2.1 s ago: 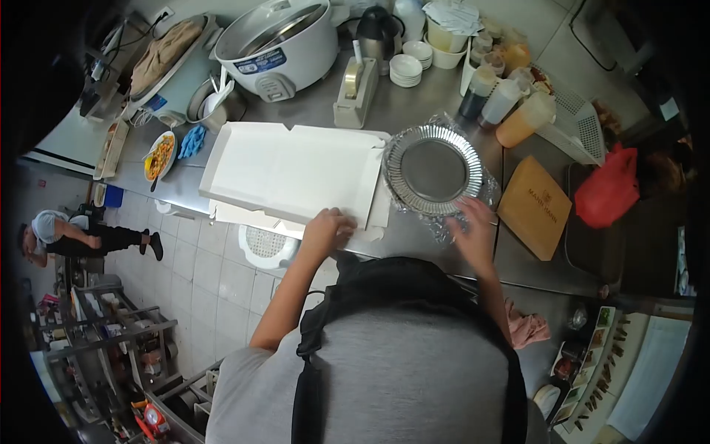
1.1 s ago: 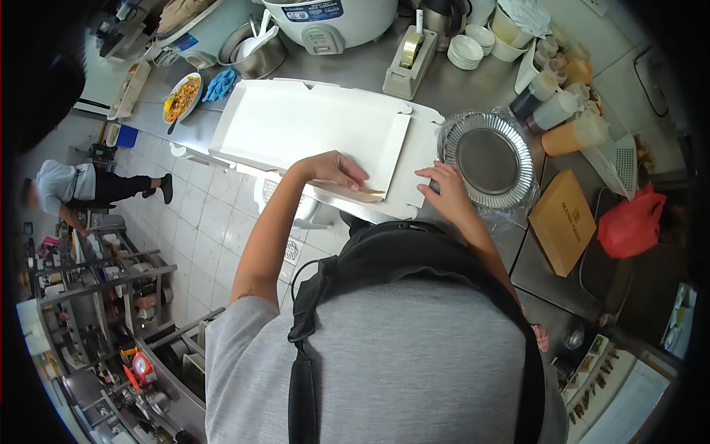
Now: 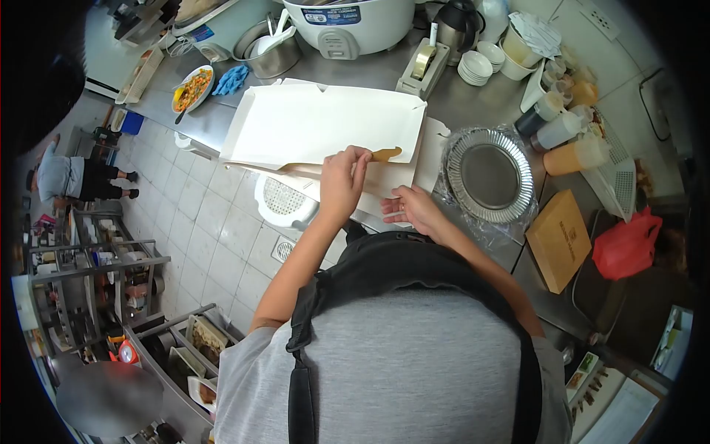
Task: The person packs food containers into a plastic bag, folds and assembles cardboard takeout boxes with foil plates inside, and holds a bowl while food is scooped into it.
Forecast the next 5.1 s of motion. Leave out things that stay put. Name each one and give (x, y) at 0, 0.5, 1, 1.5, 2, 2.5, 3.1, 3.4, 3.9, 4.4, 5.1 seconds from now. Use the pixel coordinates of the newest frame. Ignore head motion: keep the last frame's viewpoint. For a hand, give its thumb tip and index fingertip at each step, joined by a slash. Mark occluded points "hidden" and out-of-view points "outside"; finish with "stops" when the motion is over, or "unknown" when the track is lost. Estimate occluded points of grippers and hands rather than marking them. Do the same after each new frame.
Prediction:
brown and white cardboard takeout box: (324, 125) (303, 158) (289, 161) (284, 159) (304, 157) (303, 162) (299, 160) (296, 160) (300, 159) (296, 172) (299, 162)
left hand: (367, 159)/(365, 159) (365, 202)/(353, 189) (377, 192)/(380, 184) (371, 191)/(370, 188) (381, 199)/(373, 196) (381, 194)/(373, 200) (374, 202)/(368, 202) (375, 202)/(369, 204) (328, 261)/(322, 244) (318, 256)/(315, 253) (336, 248)/(332, 246)
right hand: (390, 187)/(386, 192) (411, 164)/(412, 146) (403, 170)/(388, 170) (380, 188)/(379, 183) (382, 193)/(379, 185) (388, 190)/(385, 183) (388, 193)/(375, 159) (385, 193)/(367, 166) (356, 240)/(347, 231) (336, 247)/(338, 244) (343, 226)/(344, 226)

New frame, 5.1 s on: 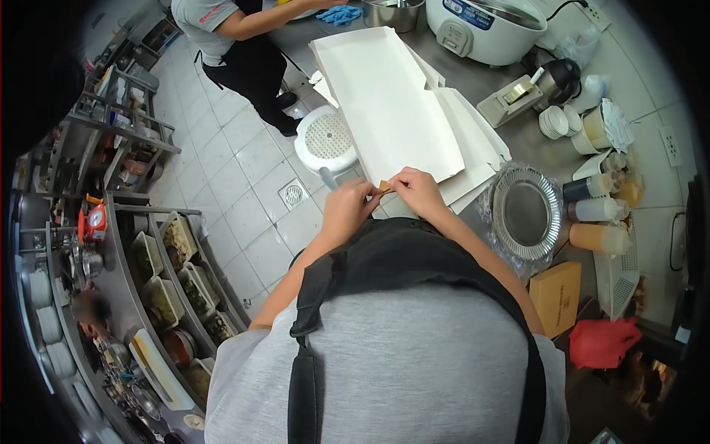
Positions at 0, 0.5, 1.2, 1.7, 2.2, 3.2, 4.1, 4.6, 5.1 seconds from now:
brown and white cardboard takeout box: (385, 105) (387, 102) (392, 97) (391, 94) (348, 94) (403, 117) (391, 116) (391, 112) (385, 119)
left hand: (377, 198)/(374, 194) (389, 190)/(382, 188) (391, 182)/(386, 179) (376, 157)/(341, 128) (341, 176)/(348, 157) (417, 191)/(433, 181) (437, 188)/(425, 187) (434, 173)/(431, 165) (465, 129)/(472, 118)
right hand: (392, 182)/(391, 184) (397, 177)/(395, 179) (408, 179)/(404, 151) (443, 184)/(437, 168) (587, 420)/outside (458, 216)/(464, 196) (446, 199)/(450, 201) (460, 187)/(466, 182) (475, 143)/(489, 131)

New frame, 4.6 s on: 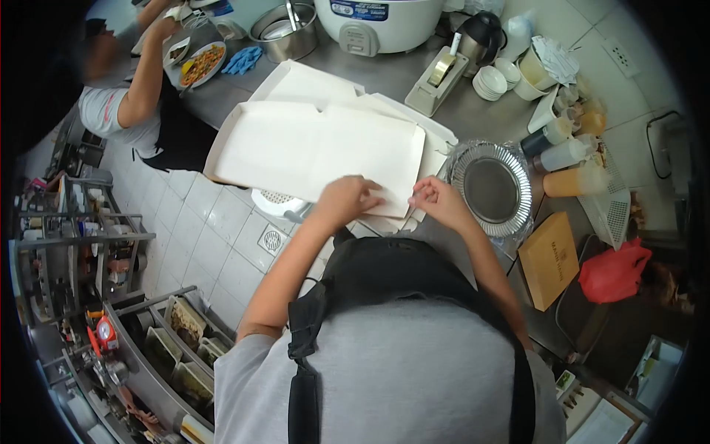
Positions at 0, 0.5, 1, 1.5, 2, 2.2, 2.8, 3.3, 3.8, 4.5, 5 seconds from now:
brown and white cardboard takeout box: (316, 153) (316, 164) (310, 164) (312, 168) (315, 156) (319, 155) (325, 160) (310, 153) (329, 152) (331, 146) (340, 147)
left hand: (380, 198)/(375, 190) (398, 135)/(401, 119) (399, 134)/(398, 129) (397, 139)/(397, 135) (400, 136)/(396, 133) (403, 136)/(400, 132) (407, 143)/(408, 139) (400, 133)/(398, 131) (370, 124)/(378, 101) (369, 124)/(373, 102) (462, 151)/(467, 136)
right hand: (411, 200)/(416, 190) (414, 143)/(424, 125) (415, 135)/(416, 134) (415, 144)/(409, 141) (422, 149)/(416, 145) (424, 149)/(418, 145) (423, 152)/(418, 148) (418, 146)/(415, 144) (616, 246)/(631, 258) (627, 357)/(628, 366) unknown

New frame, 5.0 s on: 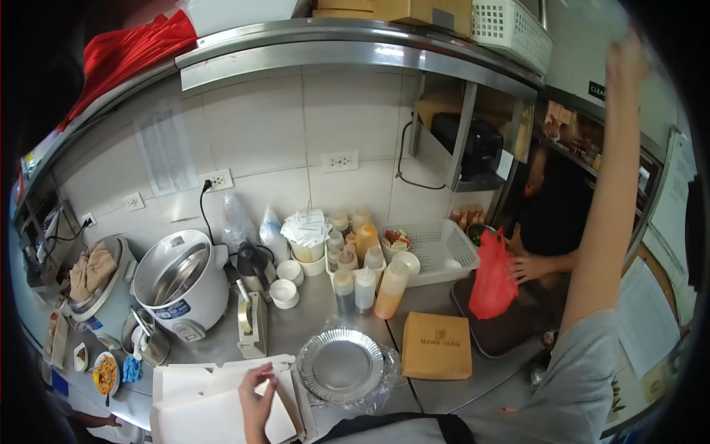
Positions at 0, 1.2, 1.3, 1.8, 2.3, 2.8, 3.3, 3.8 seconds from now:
brown and white cardboard takeout box: (225, 416) (219, 417) (219, 417) (219, 417) (219, 417) (218, 421) (221, 419) outside
left hand: (275, 381)/(269, 370) (378, 402)/(392, 392) (394, 405)/(408, 396) outside outside (283, 441)/(276, 428) outside outside

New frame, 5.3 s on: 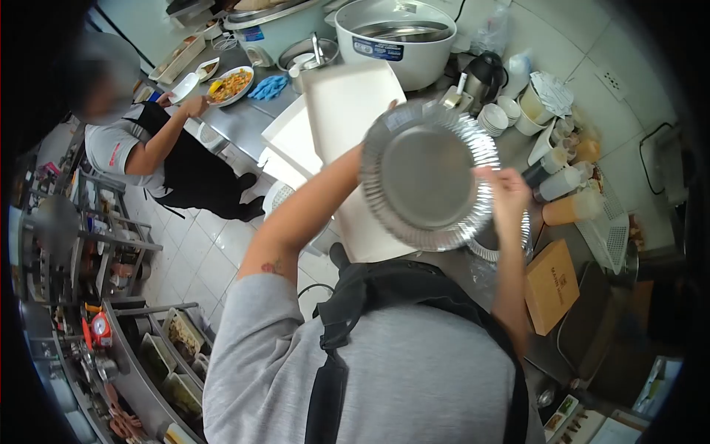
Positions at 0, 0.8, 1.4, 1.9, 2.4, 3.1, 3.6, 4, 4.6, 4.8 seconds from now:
brown and white cardboard takeout box: (353, 150) (374, 161) (385, 177) (383, 184) (385, 206) (372, 173) (371, 172) (375, 166) (391, 161) (441, 166)
round foil plate: (427, 175) (387, 210) (387, 211) (385, 209) hidden hidden hidden hidden hidden hidden
left hand: (400, 119)/(408, 112) (331, 144)/(324, 132) (332, 175)/(336, 163) (326, 143)/(340, 162) (350, 202)/(344, 188) (349, 198)/(330, 192) (351, 196)/(335, 194) (351, 190)/(336, 189) (355, 199)/(350, 186) (394, 210)/(391, 189)
right hand: (486, 172)/(488, 180) (412, 166)/(429, 145) (427, 173)/(427, 171) (425, 151)/(416, 165) (427, 208)/(431, 188) (412, 193)/(421, 192) (418, 186)/(414, 181) (423, 189)/(415, 181) (440, 193)/(437, 190) (496, 207)/(486, 203)

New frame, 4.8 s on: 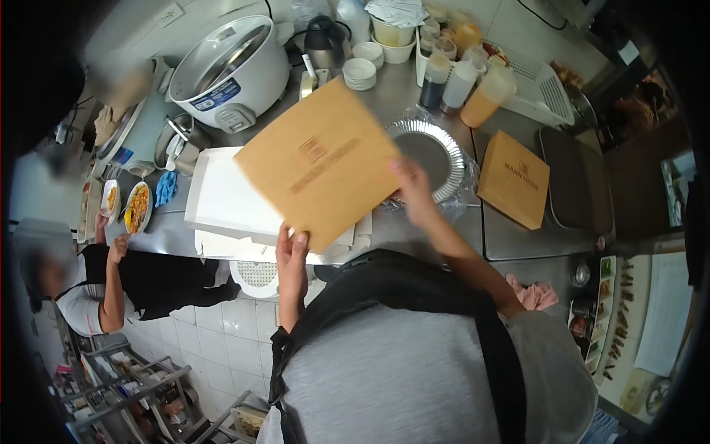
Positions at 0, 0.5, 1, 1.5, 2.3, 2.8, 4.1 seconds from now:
brown and white cardboard takeout box: (319, 164) (531, 175) (516, 173) stops
brown and white cardboard takeout box: (233, 198) (277, 193) (272, 191) (268, 204) (267, 205) (262, 206) (262, 208)
left hand: (307, 233)/(296, 214) (331, 256)/(336, 234) (307, 247)/(301, 244) (348, 237)/(332, 221) (349, 236)/(330, 221) (314, 229)/(313, 228) (319, 240)/(316, 242)
right hand: (399, 160)/(391, 160) (559, 206)/(549, 210) (463, 157)/(461, 148) (351, 194)/(345, 179) (341, 202)/(335, 188) (335, 197)/(322, 198) (328, 222)/(328, 219)

